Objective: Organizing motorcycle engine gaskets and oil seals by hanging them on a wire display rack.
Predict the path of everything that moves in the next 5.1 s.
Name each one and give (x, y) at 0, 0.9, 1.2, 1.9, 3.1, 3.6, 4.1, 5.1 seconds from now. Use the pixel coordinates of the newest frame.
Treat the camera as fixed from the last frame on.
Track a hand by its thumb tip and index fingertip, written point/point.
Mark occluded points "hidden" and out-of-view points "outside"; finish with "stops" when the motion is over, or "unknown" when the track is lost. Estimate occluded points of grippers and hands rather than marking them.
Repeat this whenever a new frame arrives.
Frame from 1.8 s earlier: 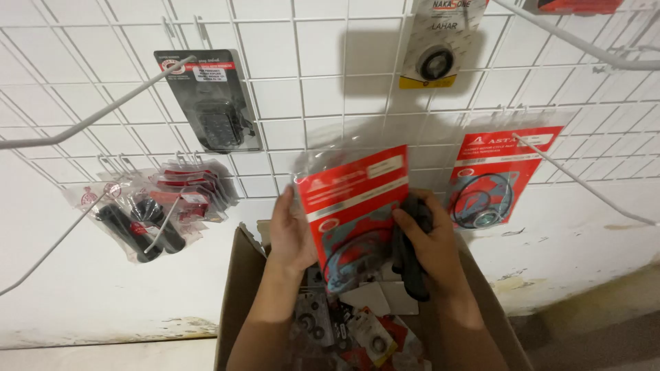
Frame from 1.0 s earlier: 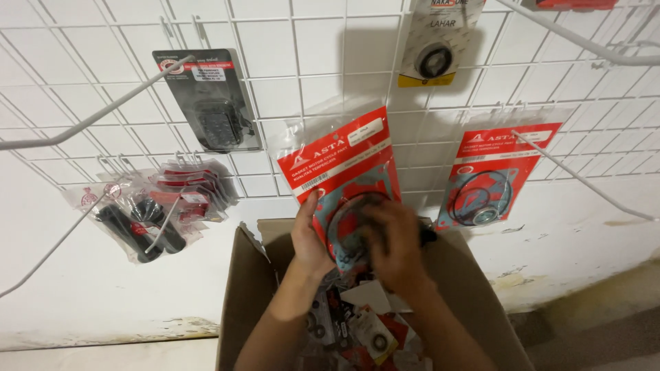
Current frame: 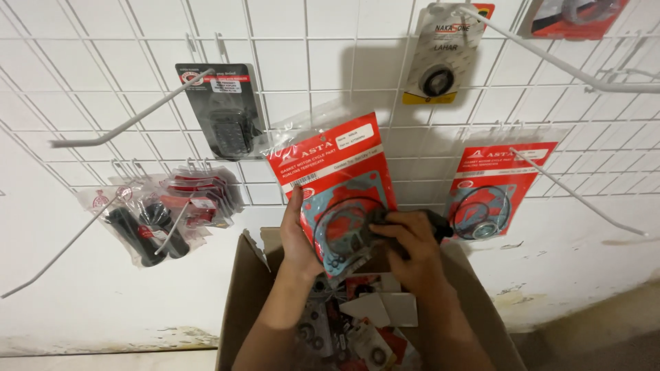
red ASTA gasket packet: (336, 196) (337, 193) (345, 208) (411, 203) (636, 323) (637, 315) (622, 305) (521, 215)
dark gray cloth: (397, 230) (356, 297) (359, 329) stops
left hand: (292, 190)/(324, 179) (316, 192)/(321, 176) (317, 191)/(323, 200) (372, 172)/(366, 169) (640, 288)/(618, 282) (650, 279)/(627, 269) (630, 263)/(613, 268) (490, 207)/(484, 196)
right hand: (388, 239)/(371, 228) (342, 309)/(339, 303) (357, 328)/(351, 287) (446, 282)/(448, 277) outside outside outside (561, 198)/(567, 193)

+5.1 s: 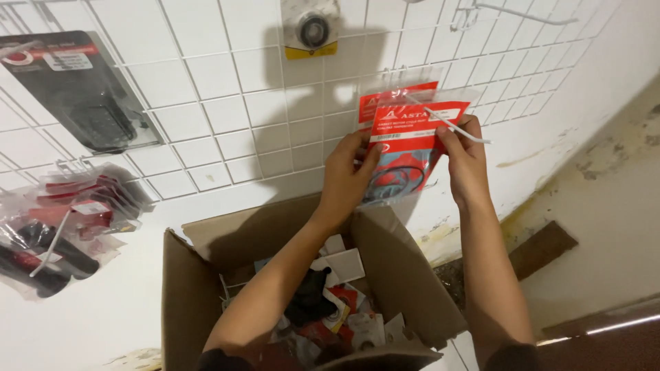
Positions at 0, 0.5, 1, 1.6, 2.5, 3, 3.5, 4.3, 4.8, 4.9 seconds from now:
red ASTA gasket packet: (407, 147) (402, 143) (406, 143) (404, 148) (387, 131) stops
dark gray cloth: (311, 296) (311, 296) (311, 296) (311, 296) (311, 296) (312, 296) (312, 230) (299, 209) (325, 177) (338, 164)
black, gray and orange oil seal pack: (250, 313) (250, 313) (250, 313) (250, 313) (250, 313) (268, 304) (267, 261) (227, 132) (239, 159) (240, 156)
left hand: (381, 146)/(376, 138) (381, 146)/(370, 137) (384, 145)/(380, 137) (380, 148)/(374, 131) (295, 243)/(300, 237) (277, 288)/(273, 280) (280, 246)/(287, 234) (249, 162)/(294, 133) (249, 167)/(285, 136) (251, 166)/(291, 134)
right hand: (441, 126)/(445, 121) (433, 119)/(436, 112) (439, 123)/(440, 117) (440, 122)/(443, 119) (262, 284)/(276, 267) (310, 298)/(305, 282) (321, 246)/(284, 206) (271, 200)/(267, 188) (303, 179)/(296, 159) (309, 155)/(309, 147)

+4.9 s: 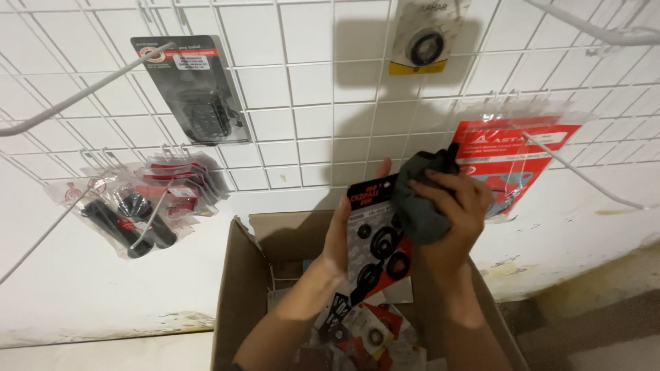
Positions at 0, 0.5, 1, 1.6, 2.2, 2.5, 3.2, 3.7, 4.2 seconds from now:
dark gray cloth: (423, 196) (382, 228) (373, 237) (424, 196) (371, 229) (366, 217) (374, 212) (395, 204) (366, 242)
black, gray and orange oil seal pack: (377, 239) (371, 268) (375, 252) (381, 250) (363, 265) (360, 266) (361, 263) (362, 249) (349, 232)
left hand: (340, 196)/(385, 162) (352, 200)/(385, 171) (341, 182)/(386, 177) (342, 195)/(387, 168) (350, 203)/(381, 177) (329, 194)/(368, 190) (345, 192)/(375, 194) (328, 189)/(365, 162) (339, 206)/(365, 163)
right hand: (409, 197)/(408, 184) (386, 231)/(375, 201) (363, 240)/(357, 222) (408, 195)/(413, 187) (347, 244)/(361, 211) (365, 256)/(351, 205) (366, 245)/(355, 207) (382, 229)/(378, 207) (365, 278)/(362, 258)

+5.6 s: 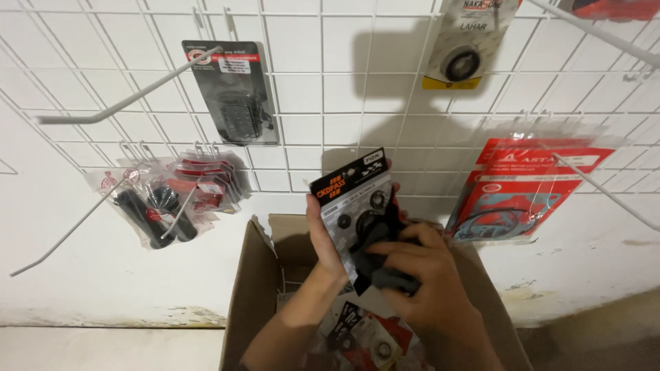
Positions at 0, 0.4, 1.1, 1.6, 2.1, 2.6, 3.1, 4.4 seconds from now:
dark gray cloth: (382, 258) (384, 256) (372, 267) (379, 268) (374, 254) (399, 255) (403, 231) (418, 209)
black, gray and orange oil seal pack: (358, 214) (350, 215) (359, 215) (351, 216) (336, 206) (337, 209) (351, 214) (387, 240)
left hand: (308, 198)/(368, 174) (298, 196)/(361, 163) (308, 191)/(355, 171) (300, 186)/(355, 163) (286, 185)/(351, 158) (281, 185)/(343, 158) (300, 181)/(347, 165) (352, 197)/(397, 202)
right hand: (384, 288)/(386, 280) (391, 285)/(389, 276) (375, 302)/(369, 289) (394, 301)/(375, 280) (380, 287)/(376, 275) (409, 289)/(388, 264) (408, 264)/(404, 235) (413, 226)/(409, 203)

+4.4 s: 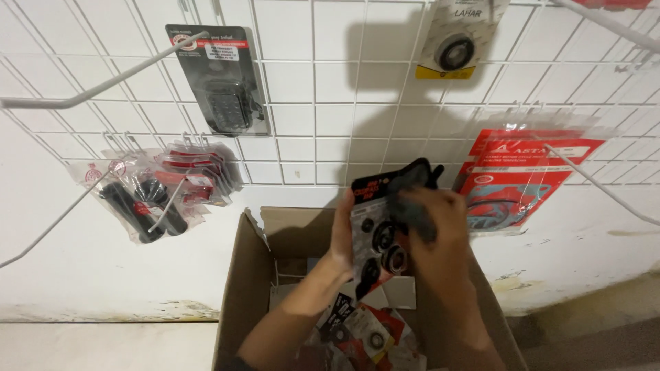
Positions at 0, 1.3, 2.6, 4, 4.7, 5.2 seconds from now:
dark gray cloth: (412, 201) (396, 214) (380, 227) (435, 199) (413, 207) (407, 211)
black, gray and orange oil seal pack: (382, 233) (380, 257) (380, 248) (383, 236) (382, 251) (357, 210)
left hand: (346, 190)/(391, 194) (368, 205)/(407, 207) (348, 191)/(381, 200) (353, 177)/(403, 191) (379, 192)/(383, 208) (304, 178)/(341, 170)
right hand: (408, 218)/(404, 195) (393, 233)/(378, 213) (387, 251)/(363, 229) (426, 218)/(425, 190) (407, 228)/(400, 202) (405, 225)/(394, 204)

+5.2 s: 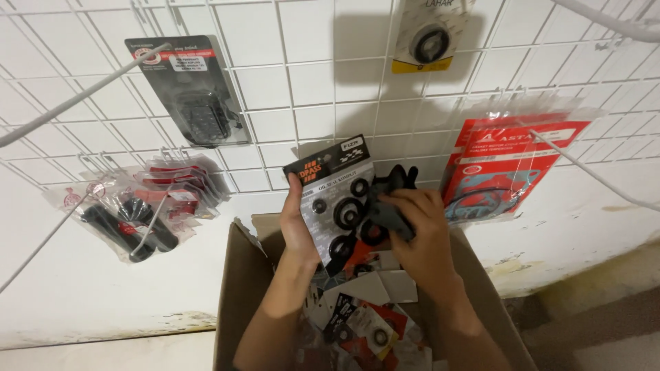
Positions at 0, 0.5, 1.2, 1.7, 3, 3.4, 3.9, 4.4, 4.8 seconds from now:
dark gray cloth: (391, 204) (388, 208) (372, 227) (378, 227) (367, 253) (380, 253) (385, 242) (390, 220) (395, 210)
black, gray and orange oil seal pack: (341, 206) (342, 206) (332, 202) (327, 200) (317, 200) (351, 206) (348, 210) (366, 220) (367, 223)
left hand: (284, 177)/(322, 167) (288, 184)/(323, 171) (297, 205)/(324, 173) (283, 203)/(308, 152) (272, 209)/(302, 164) (338, 228)/(344, 192) (304, 206)/(348, 160) (326, 184)/(376, 175) (331, 170)/(382, 175)
right hand: (390, 218)/(376, 197) (392, 230)/(371, 207) (375, 253)/(359, 222) (384, 251)/(372, 225) (375, 274)/(363, 255) (387, 270)/(371, 240) (395, 255)/(386, 226) (394, 235)/(380, 213) (396, 216)/(386, 199)

